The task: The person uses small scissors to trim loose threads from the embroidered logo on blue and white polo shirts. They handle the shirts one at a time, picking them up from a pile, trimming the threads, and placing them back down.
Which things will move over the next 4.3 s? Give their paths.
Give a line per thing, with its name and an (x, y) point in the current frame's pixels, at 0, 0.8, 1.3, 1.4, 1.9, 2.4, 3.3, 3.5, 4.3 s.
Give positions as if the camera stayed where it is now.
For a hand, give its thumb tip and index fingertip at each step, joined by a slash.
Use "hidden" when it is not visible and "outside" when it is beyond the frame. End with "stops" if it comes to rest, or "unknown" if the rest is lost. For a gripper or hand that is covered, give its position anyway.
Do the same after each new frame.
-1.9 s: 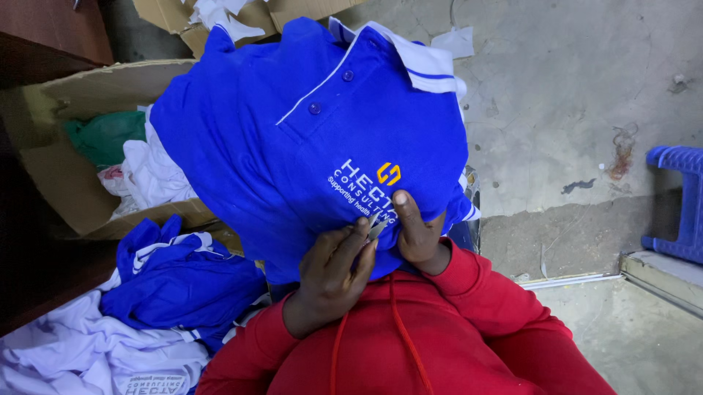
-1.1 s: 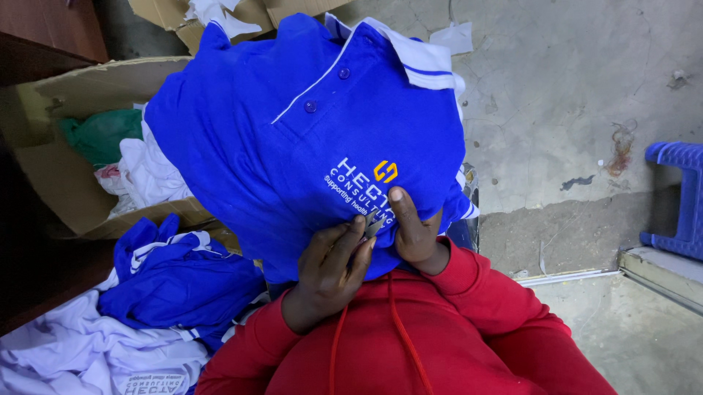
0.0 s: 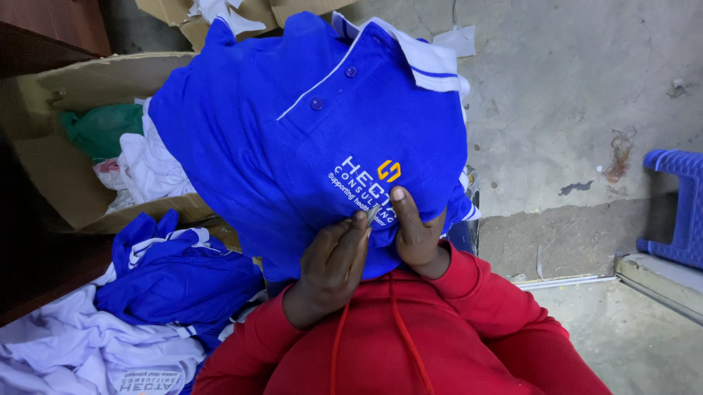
small pink-handled thread scissors: (367, 223) (370, 229) (372, 229) (372, 224) (367, 221) (374, 234) (378, 229) (376, 229) (363, 236)
left hand: (369, 234)/(368, 221) (375, 246)/(370, 229) (379, 246)/(375, 229) (373, 241)/(376, 226) (370, 239)/(368, 225) (377, 253)/(371, 234) (377, 244)/(378, 231) (375, 247)/(376, 232) (365, 255)/(361, 233)
right hand: (407, 193)/(411, 165) (405, 192)/(406, 166) (403, 193)/(401, 169) (403, 193)/(400, 171) (403, 190)/(398, 170) (414, 191)/(405, 167) (408, 188)/(394, 173) stops

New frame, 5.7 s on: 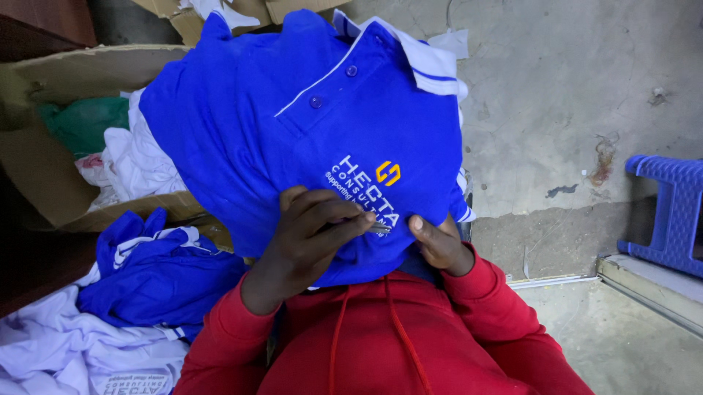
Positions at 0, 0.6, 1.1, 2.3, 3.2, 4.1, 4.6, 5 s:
left hand: (357, 235)/(374, 227) (366, 229)/(380, 216) (368, 239)/(371, 218) (367, 223)/(369, 212) (373, 239)/(365, 213) stops
right hand: (421, 217)/(398, 198) (419, 216)/(395, 196) (419, 218)/(414, 181) (412, 214)/(410, 189) (413, 215)/(411, 184) stops

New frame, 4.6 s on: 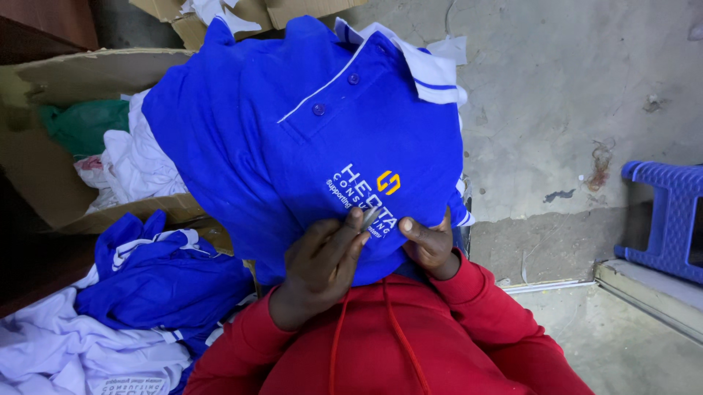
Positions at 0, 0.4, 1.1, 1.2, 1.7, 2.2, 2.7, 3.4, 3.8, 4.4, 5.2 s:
blue polo shirt with white collar: (325, 151) (323, 151) (322, 149) (322, 149) (321, 142) (320, 140) (320, 141) (318, 144) (317, 165) (306, 164) (294, 149)
small pink-handled thread scissors: (364, 221) (366, 220) (369, 185) (367, 186) (361, 183) (363, 182) (364, 181) (362, 181) (257, 156) (330, 230) (307, 216)
left hand: (368, 242)/(365, 220) (369, 240)/(369, 219) (355, 203)/(367, 182) (355, 203)/(369, 183) (356, 199)/(367, 185) (358, 195)/(368, 187) (359, 195)/(369, 184) (362, 197)/(370, 181) (240, 157)/(280, 151) (277, 195)/(271, 154) (307, 202)/(331, 173)
right hand: (408, 221)/(408, 187) (408, 223)/(409, 187) (403, 227)/(407, 184) (403, 227)/(408, 184) (402, 227)/(408, 189) (403, 225)/(402, 191) (400, 224)/(398, 193) (403, 221)/(396, 198) (406, 225)/(400, 198) (384, 241)/(379, 221) (375, 239)/(366, 215)

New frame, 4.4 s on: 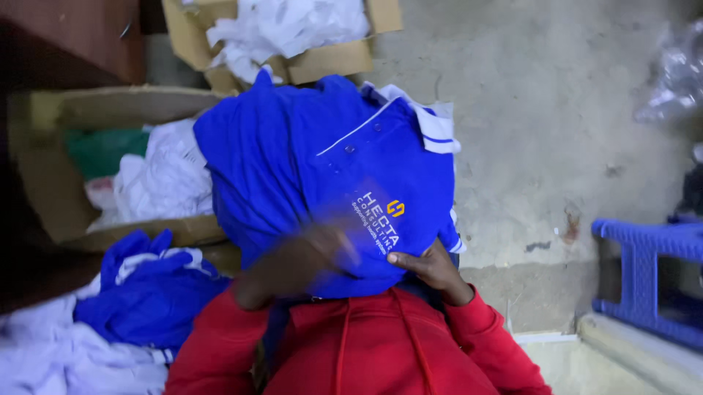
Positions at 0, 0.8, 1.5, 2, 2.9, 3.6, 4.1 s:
blue polo shirt with white collar: (334, 184) (320, 166) (330, 199) (246, 161) stops
small pink-handled thread scissors: (345, 244) (329, 228) (297, 175) (213, 158) (169, 187) (167, 197) (359, 318)
white polo shirt with logo: (169, 176) (169, 176) (169, 176) (193, 157) (176, 129) (323, 160) (336, 170)
left hand: (302, 211)/(306, 175) (332, 215)/(351, 195) (291, 182)/(300, 146) (241, 153)/(245, 143) (197, 178)/(174, 167) (177, 188)/(182, 180) (372, 300)/(376, 300)
right hand: (390, 257)/(387, 240) (381, 258)/(375, 237) (435, 280)/(459, 285) (373, 257)/(366, 210) (349, 201)/(330, 178) (382, 261)/(372, 232) (385, 234)/(404, 192)

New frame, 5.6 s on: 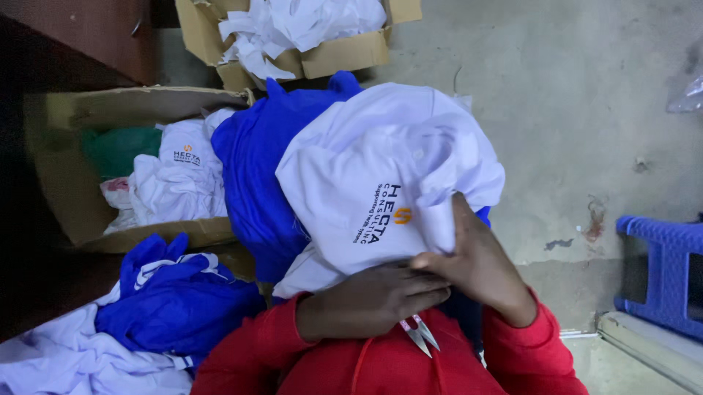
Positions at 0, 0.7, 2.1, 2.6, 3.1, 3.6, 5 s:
small pink-handled thread scissors: (415, 329) (370, 277) (381, 246) (386, 245) (382, 242) (381, 243) (359, 204)
left hand: (425, 312)/(452, 300) (369, 258)/(384, 224) (386, 265)/(376, 238) (390, 265)/(379, 239) (387, 263)/(376, 241) (378, 265)/(373, 239) (343, 219)/(370, 200)
right hand: (430, 245)/(439, 202) (405, 201)/(391, 188) (393, 215)/(394, 182) (394, 214)/(391, 186) (396, 217)/(396, 175) (397, 220)/(398, 180) (401, 234)/(400, 200)

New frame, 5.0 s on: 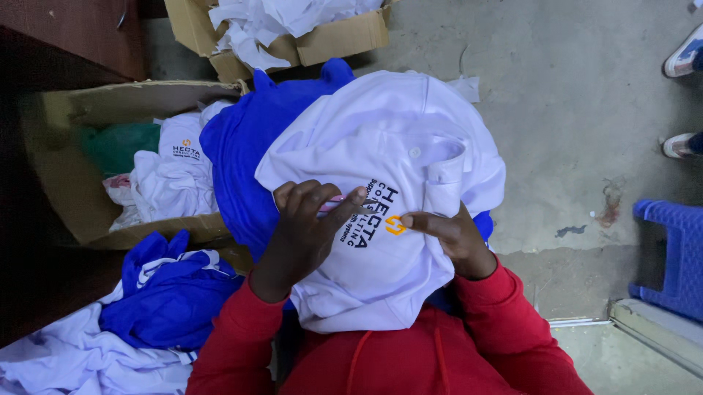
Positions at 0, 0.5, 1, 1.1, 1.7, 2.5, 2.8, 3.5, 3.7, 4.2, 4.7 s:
small pink-handled thread scissors: (354, 202) (359, 200) (358, 197) (353, 197) (351, 199) (349, 195) (371, 198) (354, 209) (353, 202) (356, 192) (360, 191)
left hand: (338, 217)/(364, 198) (352, 215)/(368, 197) (352, 210)/(370, 192) (350, 211)/(363, 189) (348, 216)/(363, 196) (348, 210)/(362, 194) (373, 216)/(388, 191) (360, 228)/(368, 199) (357, 221)/(371, 193) (345, 200)/(364, 194) (349, 201)/(370, 189)
right hand: (400, 232)/(399, 195) (398, 234)/(400, 196) (394, 231)/(396, 193) (398, 235)/(398, 197) (407, 241)/(405, 206) (413, 242)/(412, 212) (401, 246)/(398, 215) (423, 251)/(415, 232) (424, 250)/(417, 233) (424, 246)/(417, 234) (423, 242)/(416, 233)

